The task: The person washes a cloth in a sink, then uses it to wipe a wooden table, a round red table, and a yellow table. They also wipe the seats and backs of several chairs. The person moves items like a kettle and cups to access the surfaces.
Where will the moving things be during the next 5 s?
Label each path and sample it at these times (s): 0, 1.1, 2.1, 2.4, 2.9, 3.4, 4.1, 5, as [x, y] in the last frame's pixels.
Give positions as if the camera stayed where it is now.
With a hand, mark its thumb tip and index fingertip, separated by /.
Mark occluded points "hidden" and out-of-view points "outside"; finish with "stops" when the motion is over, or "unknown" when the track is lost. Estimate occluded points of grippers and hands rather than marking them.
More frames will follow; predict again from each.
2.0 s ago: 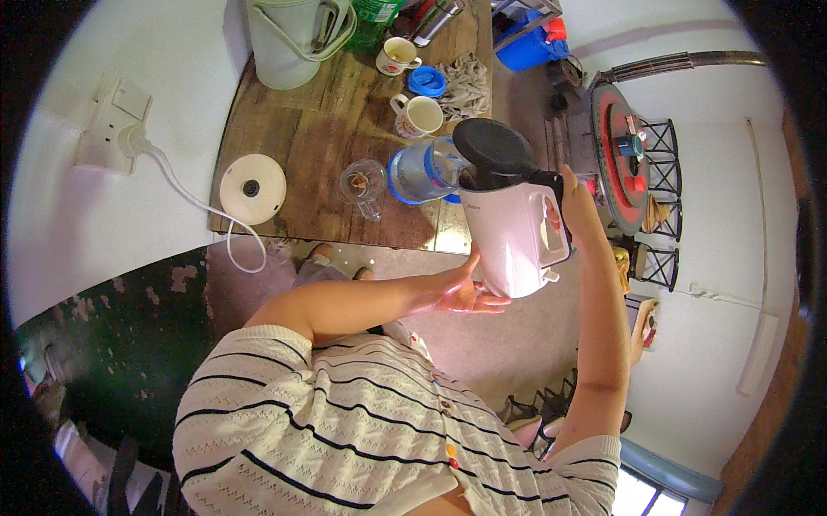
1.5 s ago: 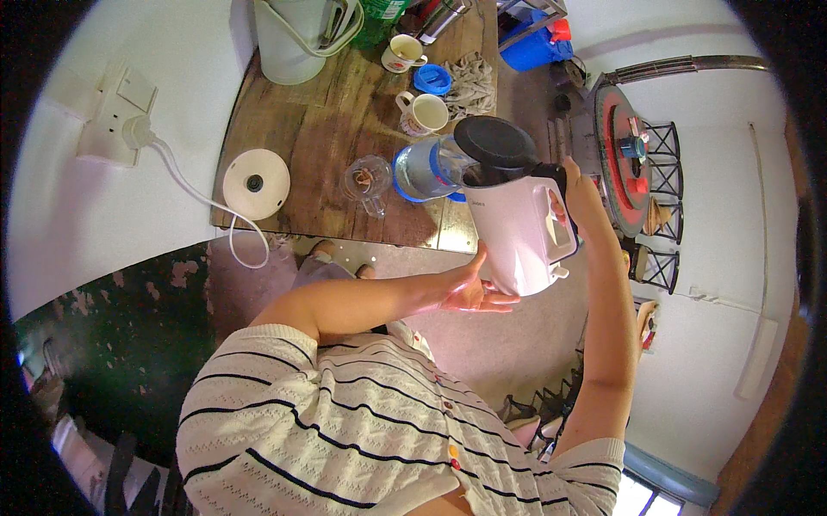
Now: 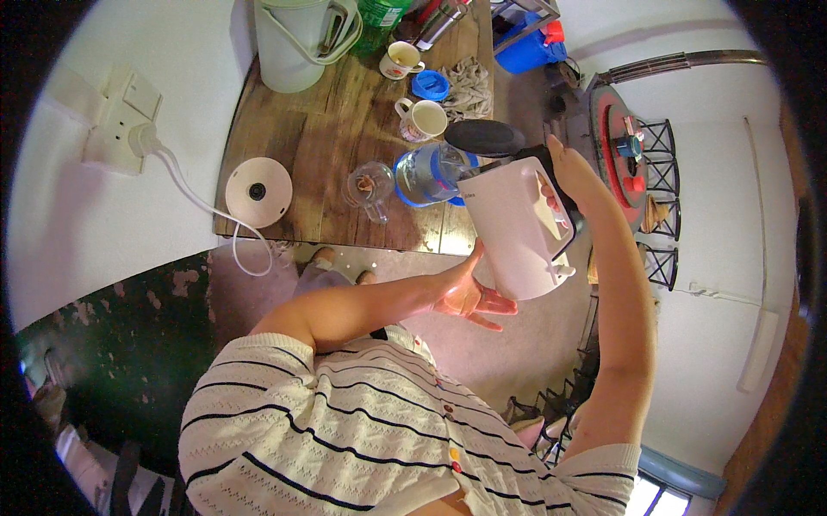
white electric kettle with black lid: [514, 217] [514, 210] [501, 238] [501, 247] [364, 98] [292, 107] [318, 108] [321, 111]
left hand: [476, 236]/[509, 299] [478, 235]/[518, 299] [471, 231]/[464, 236] [451, 232]/[457, 231] [293, 134]/[276, 114] [262, 121]/[252, 122] [291, 117]/[270, 116] [468, 207]/[465, 204]
right hand: [549, 135]/[544, 183] [527, 117]/[530, 157] [567, 257]/[531, 282] [570, 276]/[530, 302] [478, 143]/[458, 178] [347, 103]/[347, 126] [363, 116]/[361, 133] [439, 131]/[452, 113]

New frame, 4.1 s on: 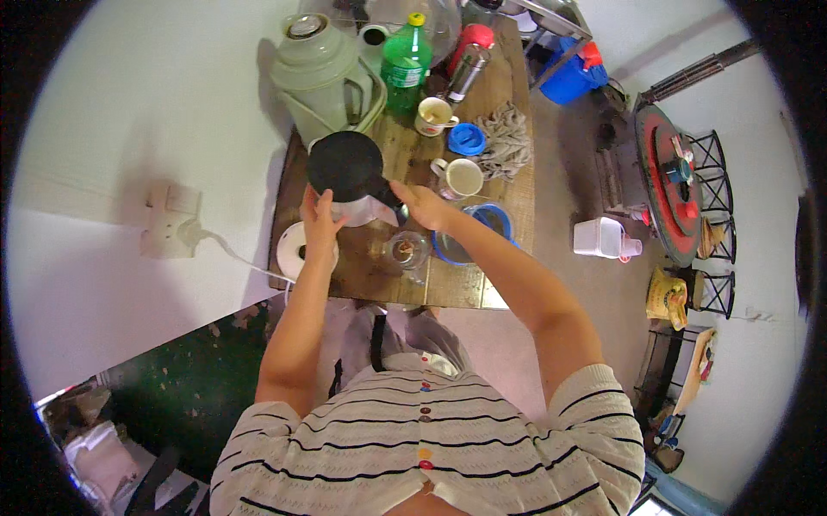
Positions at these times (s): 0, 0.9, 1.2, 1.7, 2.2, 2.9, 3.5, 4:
clear pitcher with blue rim and handle: [476, 232] [476, 232] [471, 237] [447, 202] [438, 178] stops
white ceramic mug: [460, 179] [460, 179] [460, 179] [432, 159] [436, 139] stops
clear glass mug: [407, 252] [407, 252] [407, 252] [407, 252] [407, 252] [407, 252] [401, 249] [356, 258]
gray cleaning cloth: [503, 141] [494, 146] [504, 157] [506, 157] [499, 169] [484, 233] [479, 256] [394, 248]
left hand: [327, 189]/[311, 183] [506, 263]/[503, 260] [491, 261]/[500, 265] [460, 230]/[470, 242] [462, 228]/[450, 228] [483, 268]/[474, 245] [422, 284]/[417, 280] [353, 288]/[358, 287]
right hand: [394, 185]/[398, 196] [481, 182]/[493, 162] [481, 205]/[481, 166] [438, 181]/[420, 147] [495, 161]/[493, 144] [481, 246]/[485, 223] [456, 286]/[468, 250] [375, 297]/[374, 265]

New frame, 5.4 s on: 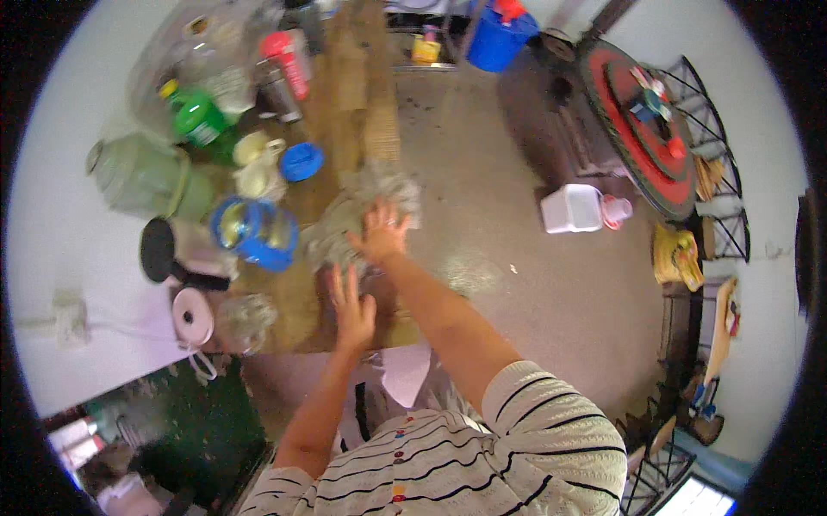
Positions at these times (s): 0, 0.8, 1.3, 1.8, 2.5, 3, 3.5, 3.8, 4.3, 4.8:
gray cleaning cloth: [364, 213] [537, 200] [640, 159] [652, 191] [682, 201] [684, 180] [682, 153] [679, 143] [666, 116] [648, 88]
left hand: [366, 300]/[349, 274] [520, 207]/[523, 194] [625, 168]/[629, 150] [645, 198]/[646, 185] [681, 207]/[679, 196] [686, 191]/[683, 182] [685, 162]/[681, 154] [682, 151]/[678, 144] [671, 126]/[666, 121] [654, 97]/[648, 94]
right hand: [357, 237]/[374, 208] [529, 214]/[535, 211] [635, 167]/[644, 164] [646, 200]/[650, 194] [677, 208]/[679, 201] [684, 192]/[683, 183] [682, 162]/[680, 154] [680, 150]/[677, 142] [668, 125]/[664, 118] [649, 96]/[645, 91]

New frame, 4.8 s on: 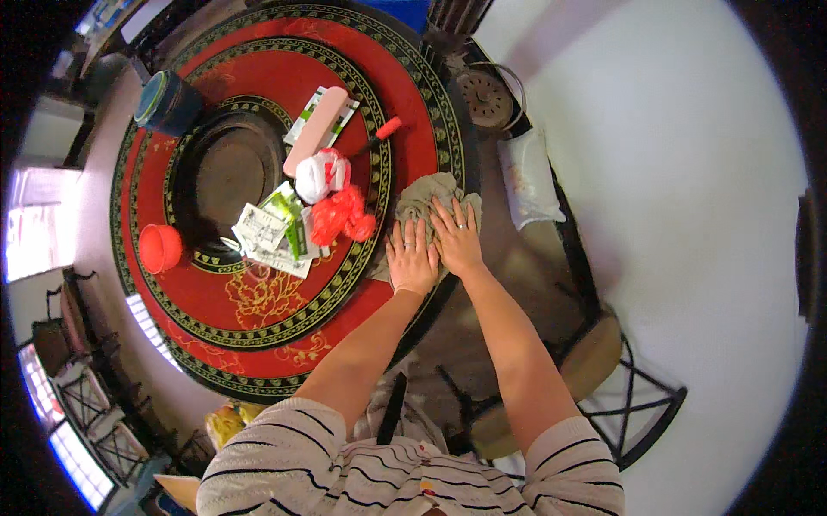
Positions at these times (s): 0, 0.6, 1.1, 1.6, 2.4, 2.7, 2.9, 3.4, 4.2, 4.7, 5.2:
gray cleaning cloth: [432, 212] [424, 128] [392, 68] [324, 27] [262, 25] [304, 27] [243, 48] [293, 65] [315, 28] [434, 162] [372, 310]
left hand: [430, 246]/[417, 220] [441, 158]/[418, 141] [427, 92]/[398, 84] [362, 34]/[332, 37] [290, 17]/[267, 20] [323, 21]/[315, 16] [264, 50]/[245, 46] [350, 68]/[318, 70] [360, 33]/[334, 35] [467, 177]/[433, 168] [377, 316]/[352, 328]
right hand: [433, 237]/[431, 214] [440, 150]/[427, 130] [398, 82]/[381, 66] [331, 36]/[313, 30] [269, 23]/[261, 20] [315, 7]/[311, 2] [249, 35]/[237, 36] [318, 65]/[303, 68] [341, 29]/[332, 25] [436, 156]/[424, 147] [403, 305]/[368, 300]

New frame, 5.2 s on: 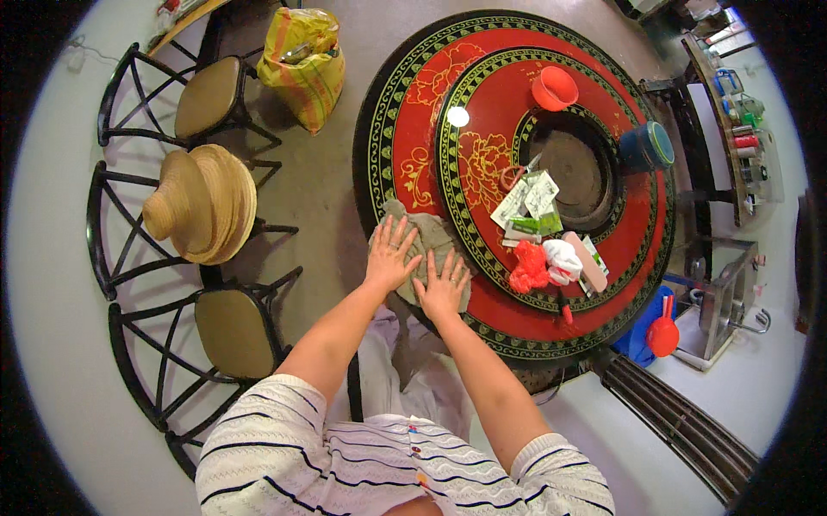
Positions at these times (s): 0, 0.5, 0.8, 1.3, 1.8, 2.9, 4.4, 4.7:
gray cleaning cloth: [424, 253] [398, 161] [408, 122] [438, 79] [478, 56] [582, 78] [645, 171] [643, 192]
left hand: [419, 257]/[414, 230] [403, 163]/[397, 141] [406, 122]/[407, 103] [435, 73]/[451, 58] [484, 50]/[500, 44] [581, 80]/[599, 89] [645, 173]/[648, 187] [647, 197]/[648, 210]
right hand: [417, 280]/[432, 251] [386, 199]/[407, 169] [386, 154]/[410, 131] [407, 97]/[437, 87] [446, 61]/[473, 63] [553, 63]/[568, 80] unknown

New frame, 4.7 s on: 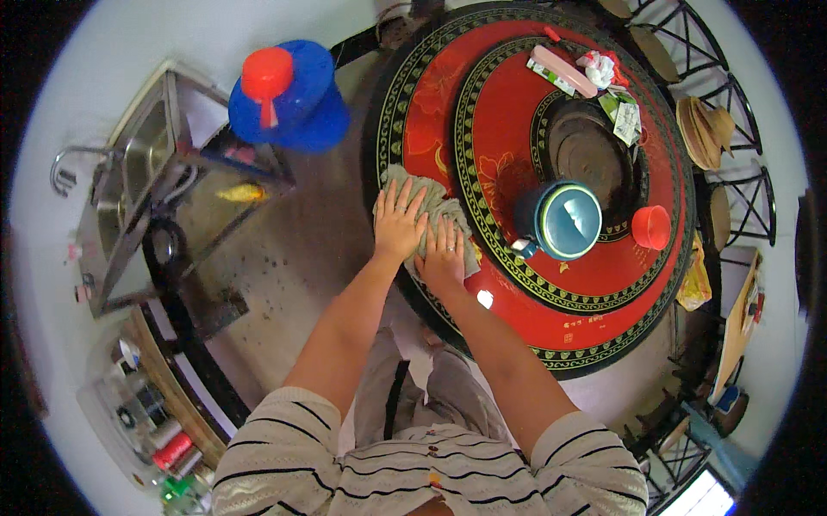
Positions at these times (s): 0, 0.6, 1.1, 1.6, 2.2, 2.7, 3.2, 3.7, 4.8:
gray cleaning cloth: [430, 217] [487, 113] [462, 144] [508, 249] [517, 277] [559, 171] [559, 212] [549, 218] [660, 188]
teal lidded mug: [560, 221] [560, 221] [559, 218] [568, 190] [544, 196] [534, 175] [523, 156] [538, 147] [538, 147]
small red plastic bowl: [651, 227] [651, 227] [651, 227] [651, 227] [651, 227] [651, 227] [651, 227] [651, 227] [652, 312]
left hand: [425, 211]/[424, 187] [475, 121]/[488, 105] [542, 230]/[509, 207] [566, 194]/[541, 170] [536, 190]/[522, 160] [523, 211]/[527, 172] [512, 142]/[507, 111] [528, 255]/[551, 233] [662, 222]/[669, 197]
right hand: [416, 254]/[431, 221] [459, 152]/[484, 126] [450, 178]/[469, 156] [517, 277]/[531, 259] [494, 270]/[516, 263] [548, 195]/[574, 208] [541, 209]/[569, 215] [518, 246]/[541, 232] [641, 305]/[672, 327]

